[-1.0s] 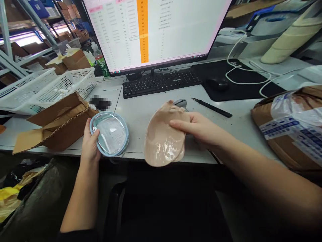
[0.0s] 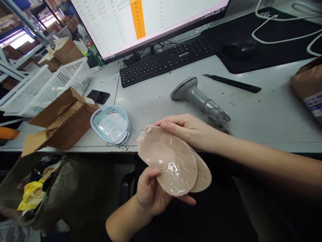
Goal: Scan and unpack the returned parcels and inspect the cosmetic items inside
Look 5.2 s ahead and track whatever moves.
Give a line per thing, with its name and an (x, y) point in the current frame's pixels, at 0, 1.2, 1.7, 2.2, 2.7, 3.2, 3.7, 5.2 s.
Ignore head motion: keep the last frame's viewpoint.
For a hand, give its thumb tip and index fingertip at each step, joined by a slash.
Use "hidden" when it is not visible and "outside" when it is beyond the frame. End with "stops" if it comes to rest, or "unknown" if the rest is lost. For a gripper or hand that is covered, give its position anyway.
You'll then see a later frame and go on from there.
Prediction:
beige adhesive bra cup: (170, 160) (167, 158) (208, 137) (219, 147) (185, 190) (209, 203) (210, 201) (189, 190)
beige adhesive bra cup: (182, 164) (176, 159) (167, 155) (169, 157) (159, 151) (163, 156) (162, 156) (163, 159)
left hand: (161, 167)/(172, 147) (163, 166)/(164, 145) (153, 161)/(164, 145) (156, 163)/(167, 148) (153, 155)/(165, 150) (157, 166)/(154, 150) (148, 153)/(149, 154) (152, 163)/(146, 164)
right hand: (158, 125)/(148, 130) (159, 133)/(160, 141) (197, 97)/(194, 114) (194, 106)/(193, 120) (165, 163)/(168, 170) (169, 164)/(179, 170) (171, 163)/(182, 171) (168, 167)/(181, 172)

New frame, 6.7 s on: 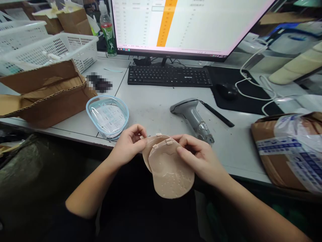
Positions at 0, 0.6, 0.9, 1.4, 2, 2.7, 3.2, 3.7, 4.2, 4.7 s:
beige adhesive bra cup: (172, 169) (168, 163) (168, 159) (178, 151) (176, 153) (174, 157) (174, 155) (172, 155) stops
beige adhesive bra cup: (152, 151) (162, 145) (160, 138) (160, 143) (158, 143) (158, 138) (158, 140) (158, 140) (160, 138) (160, 138)
left hand: (147, 141)/(145, 138) (152, 135)/(149, 134) (149, 133)/(147, 134) (147, 133)/(146, 134) (148, 133)/(147, 133) (148, 132)/(146, 133) (149, 132)/(148, 132) (149, 133)/(150, 131) (148, 135)/(149, 134) (147, 135)/(149, 134)
right hand: (176, 147)/(183, 156) (173, 141)/(180, 148) (172, 138)/(172, 143) (182, 133)/(179, 137) (181, 133)/(178, 136) (176, 135)/(175, 140) (178, 133)/(175, 137) (177, 132)/(175, 135) (174, 135)/(173, 140) (176, 134)/(174, 138)

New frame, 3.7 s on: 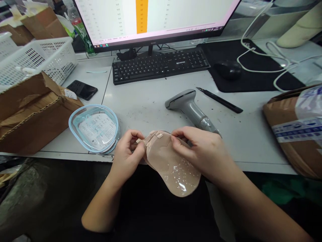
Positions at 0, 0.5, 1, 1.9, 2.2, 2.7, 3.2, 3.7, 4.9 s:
clear pouch with blue trim: (95, 129) (95, 129) (95, 129) (95, 129) (95, 129) (95, 129) (95, 129) (95, 129) (109, 136)
beige adhesive bra cup: (173, 165) (170, 168) (171, 166) (172, 167) (170, 164) (171, 163) (158, 155) (161, 138) (163, 135)
beige adhesive bra cup: (154, 148) (156, 147) (156, 147) (156, 146) (158, 145) (159, 144) (160, 149) (167, 135) (170, 133)
left hand: (143, 141)/(143, 140) (141, 145)/(142, 145) (140, 145)/(142, 145) (141, 144)/(142, 139) (140, 144)/(143, 141) (140, 143)/(144, 143) (138, 141)/(131, 128) (108, 165)/(88, 142) (87, 124)/(96, 127)
right hand: (174, 136)/(172, 139) (171, 141)/(170, 146) (173, 140)/(171, 144) (174, 139)/(172, 144) (175, 138)/(172, 144) (176, 140)/(176, 146) (175, 152)/(178, 116) (169, 140)/(162, 123) (174, 137)/(167, 119)

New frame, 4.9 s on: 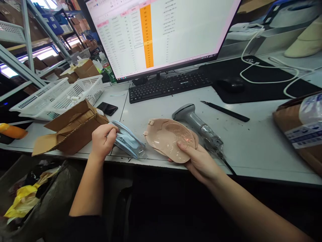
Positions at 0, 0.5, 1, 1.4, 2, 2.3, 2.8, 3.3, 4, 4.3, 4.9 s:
clear pouch with blue trim: (127, 141) (126, 127) (122, 130) (126, 135) (128, 142) (125, 148) (133, 146) (128, 143) (124, 139) stops
beige adhesive bra cup: (169, 140) (172, 136) (171, 134) (171, 135) (174, 134) (175, 134) (182, 137) (182, 144) (178, 145) (168, 155) (162, 161)
beige adhesive bra cup: (174, 138) (179, 134) (177, 132) (177, 133) (181, 131) (183, 131) (190, 135) (191, 142) (185, 142) (177, 153) (170, 159)
left hand: (114, 130)/(118, 133) (125, 135)/(122, 124) (109, 131)/(117, 121) (107, 131)/(116, 133) (119, 153)/(112, 153) (118, 156)/(112, 161) (127, 160)/(134, 153) (141, 158)/(145, 148) (140, 150)/(149, 138) (142, 144)/(142, 145) (141, 141)/(140, 143)
right hand: (175, 139)/(172, 128) (179, 137)/(176, 127) (176, 136)/(175, 126) (176, 138)/(175, 126) (181, 134)/(179, 124) (183, 133)/(179, 127) (191, 135)/(187, 124) (193, 144)/(184, 128) (187, 144)/(182, 126) (176, 158)/(177, 137) (165, 170)/(169, 145)

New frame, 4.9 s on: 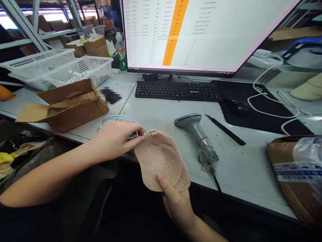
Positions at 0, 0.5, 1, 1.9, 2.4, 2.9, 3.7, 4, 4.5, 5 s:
clear pouch with blue trim: (122, 128) (122, 128) (122, 128) (122, 128) (122, 128) (122, 128) (136, 128) (141, 130) (145, 129) (141, 132)
beige adhesive bra cup: (158, 161) (159, 162) (159, 162) (164, 158) (160, 149) (161, 146) (155, 129) (167, 124) (186, 117) (172, 133)
beige adhesive bra cup: (166, 161) (167, 161) (167, 161) (172, 157) (165, 147) (167, 143) (157, 125) (169, 118) (189, 123) (180, 133)
left hand: (141, 137)/(140, 138) (142, 137)/(141, 139) (141, 137)/(142, 139) (135, 140)/(145, 136) (135, 129)/(145, 121) (147, 134)/(155, 119) (133, 121)/(137, 112) (129, 123)/(132, 129) (135, 129)/(145, 121) (142, 138)/(144, 131)
right hand: (158, 172)/(168, 147) (158, 174)/(166, 148) (156, 172)/(164, 146) (167, 160)/(172, 143) (162, 154)/(159, 135) (164, 147)/(166, 146) (166, 129)/(163, 129) (183, 118)/(178, 120) (212, 118)/(210, 129) (192, 141)/(193, 151)

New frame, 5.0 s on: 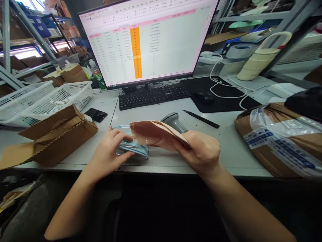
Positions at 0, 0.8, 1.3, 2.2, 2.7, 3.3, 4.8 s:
clear pouch with blue trim: (129, 143) (130, 140) (123, 129) stops
beige adhesive bra cup: (156, 136) (158, 141) (175, 122) (167, 122) (174, 128) (173, 128) (170, 140)
beige adhesive bra cup: (162, 134) (162, 137) (181, 119) (171, 119) (177, 122) (178, 120) (168, 133)
left hand: (132, 148)/(132, 141) (133, 145)/(131, 138) (120, 133)/(124, 126) (161, 124)/(162, 118) (168, 129)/(167, 118) (168, 128)/(167, 120) (165, 121)/(165, 117)
right hand: (171, 139)/(177, 146) (169, 137)/(163, 127) (183, 118)/(177, 108) (177, 114)/(174, 104) (177, 114)/(183, 119) (177, 115)/(182, 119) (173, 129)/(180, 137)

